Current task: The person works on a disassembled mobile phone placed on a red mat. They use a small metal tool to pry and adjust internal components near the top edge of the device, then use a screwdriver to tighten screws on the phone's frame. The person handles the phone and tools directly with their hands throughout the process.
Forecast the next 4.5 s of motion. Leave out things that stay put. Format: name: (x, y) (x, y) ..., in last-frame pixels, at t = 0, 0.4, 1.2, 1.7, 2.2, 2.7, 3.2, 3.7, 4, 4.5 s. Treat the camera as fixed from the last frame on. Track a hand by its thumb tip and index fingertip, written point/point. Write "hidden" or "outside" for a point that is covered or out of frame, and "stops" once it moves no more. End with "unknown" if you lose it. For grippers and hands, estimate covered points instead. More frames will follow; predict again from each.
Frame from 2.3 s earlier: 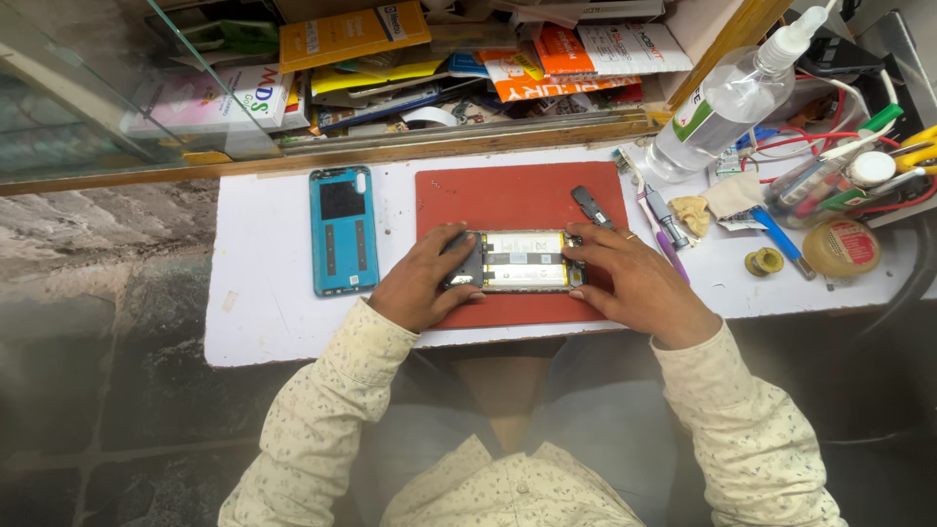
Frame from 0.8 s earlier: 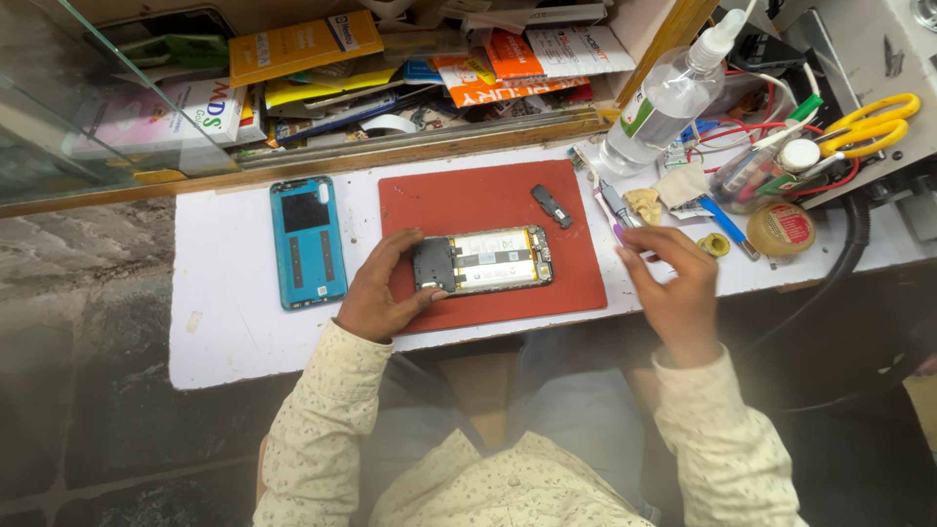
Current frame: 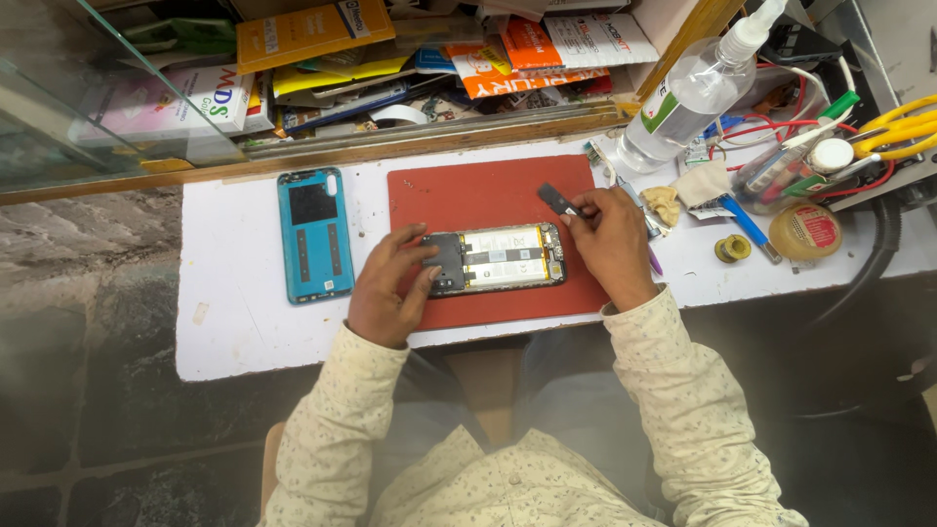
small black phone speaker module: (561, 205) (567, 250) (560, 251) (565, 254) (563, 260) (552, 252) (553, 252) (553, 252) (552, 251) (592, 228)
left hand: (433, 272)/(432, 250) (505, 266)/(499, 248) (552, 238)/(546, 214) (549, 276)/(544, 268) (557, 286)/(550, 284) (539, 287)/(529, 269) (550, 300)/(552, 257) (545, 297)/(551, 254) (545, 295)/(551, 254) (526, 285)/(525, 246)
right hand: (567, 217)/(578, 207) (586, 270)/(587, 257) (577, 278)/(580, 259) (586, 252)/(594, 235) (568, 300)/(570, 264) (559, 289)/(553, 222) (558, 291)/(557, 196) (563, 289)/(555, 233) (558, 291)/(553, 219) (587, 261)/(579, 209)

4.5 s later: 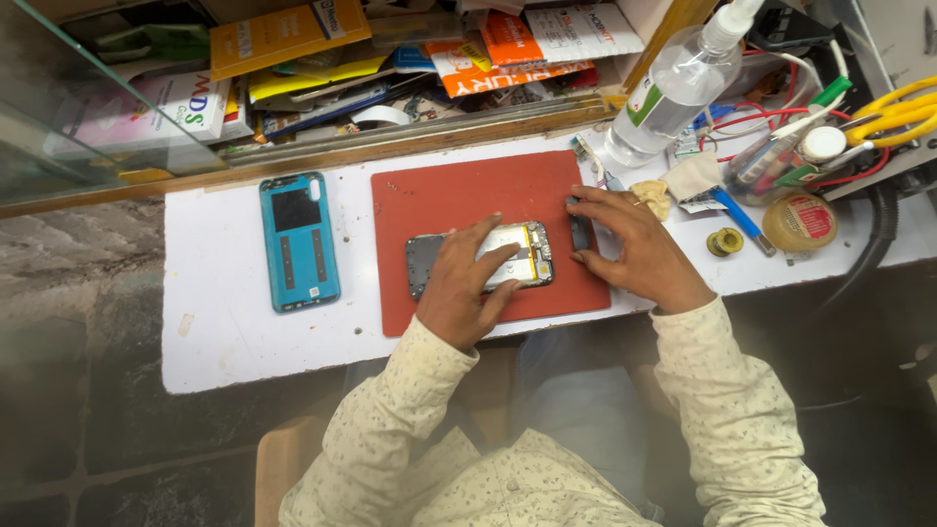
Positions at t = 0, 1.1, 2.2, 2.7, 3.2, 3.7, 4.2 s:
left hand: (517, 285)/(514, 246) (415, 276)/(402, 248) (421, 274)/(409, 247) (409, 266)/(405, 246) (441, 260)/(424, 234) (481, 249)/(477, 226) (464, 239)/(461, 237)
right hand: (578, 259)/(568, 206) outside (879, 279)/(886, 282) (773, 280)/(781, 276) (574, 266)/(577, 264) (560, 267)/(561, 263) (584, 231)/(581, 218)

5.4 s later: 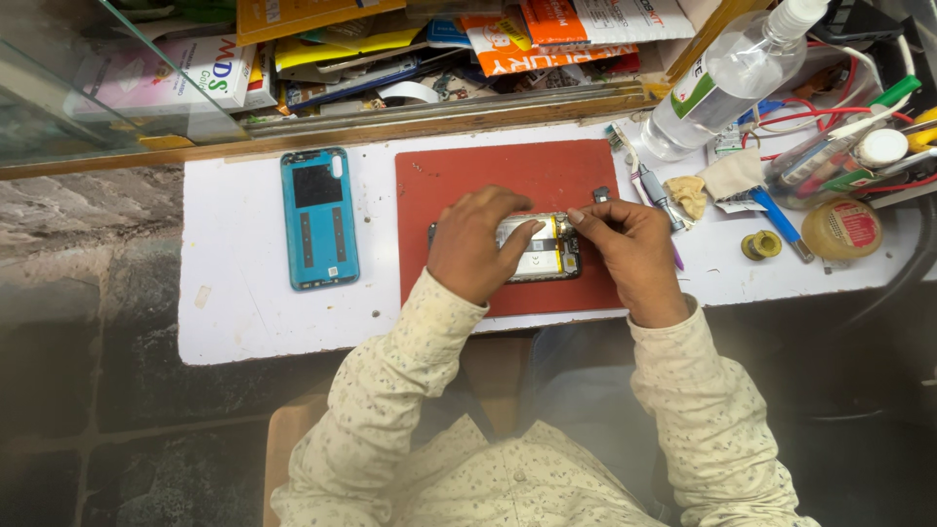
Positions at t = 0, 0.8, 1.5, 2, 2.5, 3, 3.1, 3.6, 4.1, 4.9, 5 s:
right hand: (574, 216)/(571, 217) (596, 223)/(594, 218) (581, 230)/(581, 229) stops

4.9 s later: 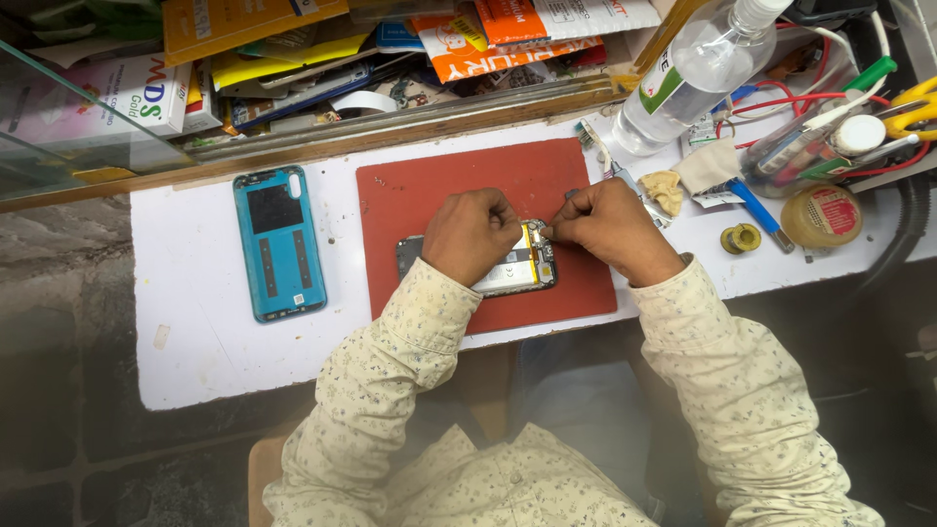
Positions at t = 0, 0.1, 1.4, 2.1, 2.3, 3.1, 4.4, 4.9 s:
opened phone with exposed battery: (482, 262) (482, 262) (482, 262) (474, 254) (473, 254) (473, 261) (491, 236) (497, 236)
left hand: (515, 225)/(506, 226) (515, 224)/(507, 225) (508, 223)/(504, 222) (500, 231)/(493, 230) (502, 233)/(493, 230) (512, 234)/(498, 195) (530, 265)/(509, 157) (518, 192)/(507, 170)
right hand: (554, 232)/(556, 235) (555, 232)/(556, 235) (555, 248)/(568, 230) (522, 267)/(537, 229) (522, 267)/(536, 219) (523, 268)/(538, 225) (533, 222)/(538, 181) (537, 213)/(545, 176)

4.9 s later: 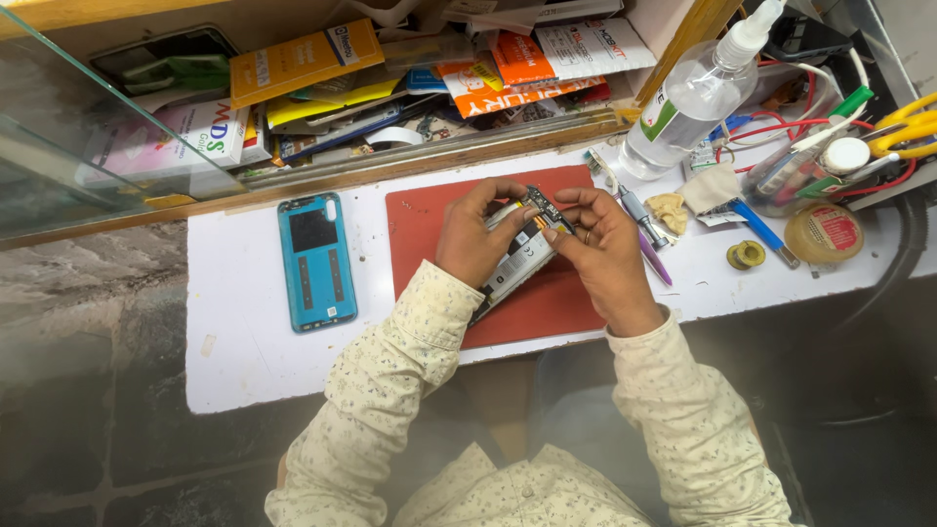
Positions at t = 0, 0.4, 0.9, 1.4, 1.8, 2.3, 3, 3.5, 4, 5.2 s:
left hand: (533, 213)/(522, 194) (541, 216)/(529, 195) (527, 215)/(528, 199) (533, 204)/(527, 209) stops
right hand: (550, 233)/(557, 199) (553, 193)/(546, 179) (547, 196)/(547, 190) (542, 205)/(543, 198) (550, 206)/(548, 185) (547, 210)/(543, 197) (539, 209)/(541, 213) (553, 209)/(555, 190) (550, 216)/(558, 191) unknown

